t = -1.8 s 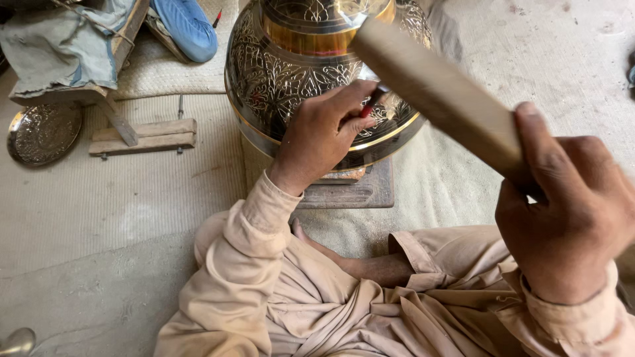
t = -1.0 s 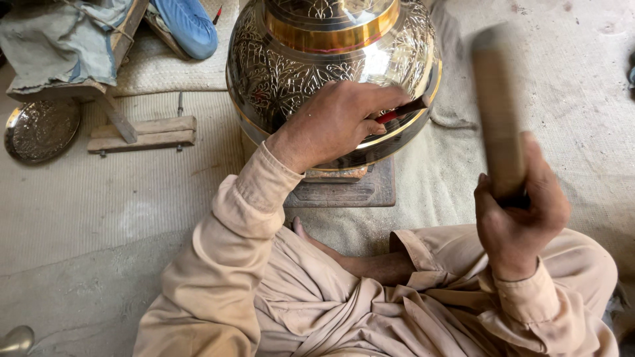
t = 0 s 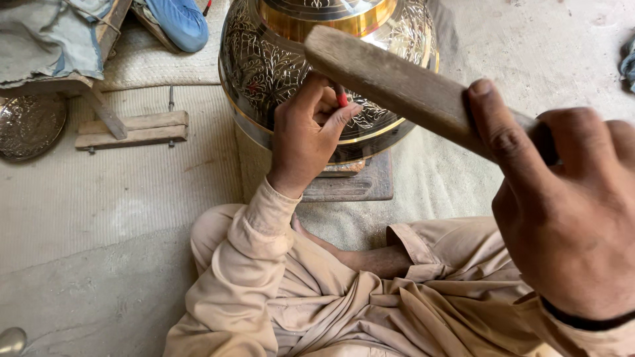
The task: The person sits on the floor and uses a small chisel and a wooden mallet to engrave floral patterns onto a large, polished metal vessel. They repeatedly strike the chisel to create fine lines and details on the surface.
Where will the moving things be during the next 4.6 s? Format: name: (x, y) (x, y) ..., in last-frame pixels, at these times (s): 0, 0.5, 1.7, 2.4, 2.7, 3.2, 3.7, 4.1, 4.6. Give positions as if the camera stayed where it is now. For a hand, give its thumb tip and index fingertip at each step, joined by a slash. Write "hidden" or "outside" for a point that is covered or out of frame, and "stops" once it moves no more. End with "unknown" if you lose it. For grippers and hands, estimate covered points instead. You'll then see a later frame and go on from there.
small red-banded chisel: (341, 97) hidden (381, 91) (372, 96) (371, 96) (360, 112) (365, 105) (346, 109) (314, 133)
flat wooden mallet stick: (422, 96) (399, 99) (463, 94) (461, 112) (485, 101) (437, 122) (451, 113) (434, 117) (343, 176)
left hand: (357, 105)/(344, 88) (348, 106)/(340, 91) (383, 112)/(393, 72) (376, 117)/(389, 70) (372, 118)/(382, 73) (369, 118)/(373, 92) (363, 116)/(371, 88) (357, 118)/(348, 99) (335, 128)/(327, 125)
right hand: (516, 139)/(488, 98) (508, 140)/(476, 106) (526, 161)/(522, 112) (511, 166)/(510, 122) (522, 172)/(526, 124) (513, 168)/(511, 136) (531, 174)/(522, 139) (513, 166)/(496, 129) (461, 173)/(416, 145)

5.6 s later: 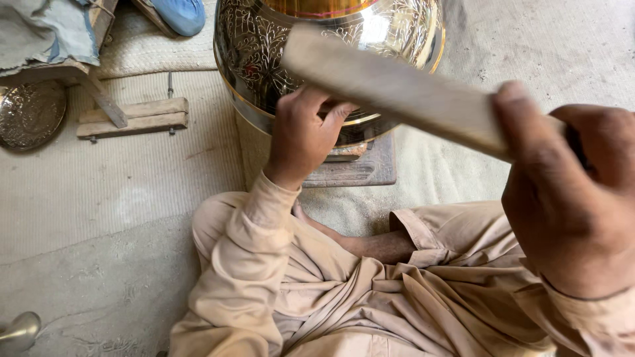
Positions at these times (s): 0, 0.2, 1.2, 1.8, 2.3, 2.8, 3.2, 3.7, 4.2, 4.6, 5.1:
small red-banded chisel: (362, 98) (372, 94) (373, 80) (347, 89) (354, 100) (402, 118) (405, 131) (403, 131) (399, 132) (397, 127) (359, 50)
flat wooden mallet stick: (412, 97) (467, 100) (495, 77) (475, 96) (433, 119) (459, 139) (463, 147) (451, 162) (483, 164) (457, 160) (463, 79)
left hand: (353, 104)/(348, 90) (376, 105)/(384, 77) (377, 100)/(385, 58) (360, 100)/(352, 68) (365, 106)/(366, 78) (381, 122)/(415, 114) (377, 132)/(422, 124) (377, 131)/(414, 127) (372, 130)/(406, 126) (372, 129)/(407, 121) (371, 78)/(370, 43)
right hand: (536, 160)/(505, 114) (546, 168)/(541, 120) (548, 153)/(555, 103) (490, 161)/(519, 116) (498, 157)/(501, 139) (437, 181)/(459, 179) (425, 179)/(447, 181) (422, 180)/(443, 180) (418, 178)/(439, 178) (425, 176)/(445, 178) (431, 157)/(462, 105)

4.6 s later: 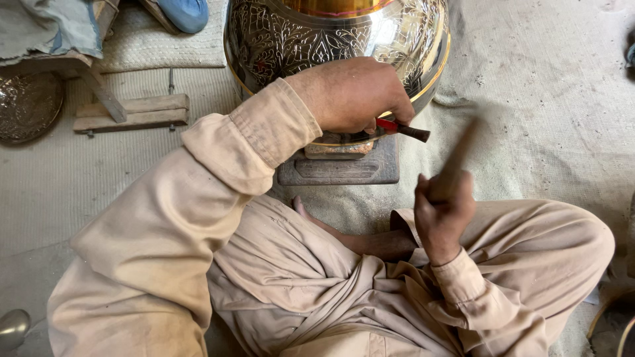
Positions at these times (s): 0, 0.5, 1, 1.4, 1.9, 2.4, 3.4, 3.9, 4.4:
small red-banded chisel: (398, 127) (365, 50) (365, 45) (387, 47) (410, 74) (413, 104) (341, 61) (349, 53) (358, 44)
flat wooden mallet stick: (454, 162) (461, 83) (513, 54) (490, 53) (517, 102) (461, 149) (447, 22) (401, 64) (477, 36)
left hand: (373, 128)/(408, 121) (375, 78)/(376, 43) (380, 69)/(373, 30) (389, 78)/(394, 32) (397, 95)/(436, 53) (385, 109)/(426, 97) (359, 71)/(349, 62) (349, 75)/(345, 63) (374, 69)/(367, 32)
right hand: (423, 177)/(442, 178) (430, 157)/(460, 107) (488, 123)/(542, 49) (546, 130)/(560, 57) (486, 179)/(530, 131) (444, 203)/(488, 164) (544, 98)/(526, 38) (533, 112)/(496, 63) (561, 102)/(548, 29)

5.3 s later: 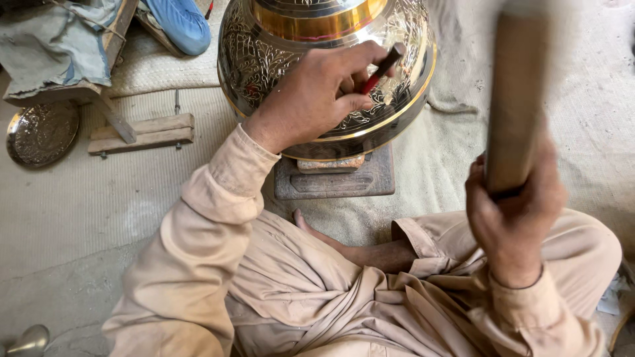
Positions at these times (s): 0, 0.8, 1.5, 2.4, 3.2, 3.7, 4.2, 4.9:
small red-banded chisel: (377, 74) (396, 106) (369, 82) (387, 80) (397, 103) (401, 118) (399, 129) (389, 104)
flat wooden mallet stick: (516, 99) (478, 131) (446, 87) (527, 91) (485, 138) (455, 159) (472, 178) (504, 129)
left hand: (375, 103)/(390, 64) (372, 116)/(406, 99) (368, 107)/(376, 68) (377, 100)/(401, 57) (373, 112)/(413, 86) (376, 118)/(415, 109) (371, 128)/(408, 123) (370, 113)/(403, 92)
right hand: (476, 162)/(510, 130) (428, 181)/(453, 168) (485, 156)/(486, 128) (453, 162)/(498, 136) (446, 192)/(490, 156) (418, 203)/(451, 177) (413, 201)/(448, 194) (456, 190)/(512, 155)

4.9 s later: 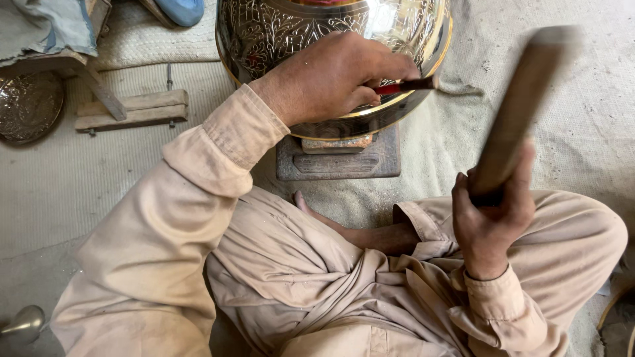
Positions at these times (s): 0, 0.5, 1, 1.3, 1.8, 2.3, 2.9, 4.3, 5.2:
small red-banded chisel: (399, 87) (402, 95) (398, 115) (397, 120) (399, 99) (399, 108) (354, 77) (345, 70) (399, 78)
flat wooden mallet stick: (516, 117) (463, 138) (489, 165) (447, 164) (433, 145) (457, 146) (486, 70) (432, 68) (484, 106)
left hand: (378, 97)/(415, 74) (380, 107)/(416, 84) (373, 121)/(416, 105) (369, 122)/(407, 116) (383, 112)/(419, 90) (374, 110)/(411, 104) (361, 94)/(361, 66) (358, 82)/(346, 63) (373, 92)/(406, 67)
right hand: (462, 179)/(523, 144) (444, 195)/(488, 154) (434, 197)/(499, 176) (415, 207)/(460, 180) (417, 194)/(452, 150) (440, 194)/(476, 159) (526, 140)/(540, 81) (535, 123)/(500, 70) (504, 185)/(525, 131)

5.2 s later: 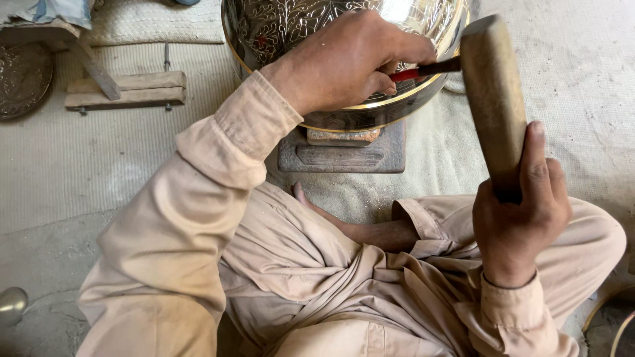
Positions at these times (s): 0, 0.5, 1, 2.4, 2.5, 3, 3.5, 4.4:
small red-banded chisel: (417, 72) (414, 89) (392, 66) (332, 192) (328, 178) (366, 59) (379, 81) (378, 78)
flat wooden mallet stick: (496, 107) (502, 138) (500, 154) (443, 254) (458, 246) (454, 147) (448, 136) (503, 129)
left hand: (387, 85)/(425, 60) (389, 98)/(432, 84) (385, 88)/(407, 49) (346, 202)/(338, 186) (341, 191)/(334, 173) (369, 84)/(385, 32) (365, 103)/(408, 73) (363, 101)/(394, 68)
right hand: (508, 187)/(537, 134) (462, 186)/(509, 161) (443, 196)/(502, 166) (410, 286)/(421, 252) (417, 278)/(438, 245) (419, 207)/(460, 160) (426, 189)/(471, 138) (451, 176)/(501, 141)

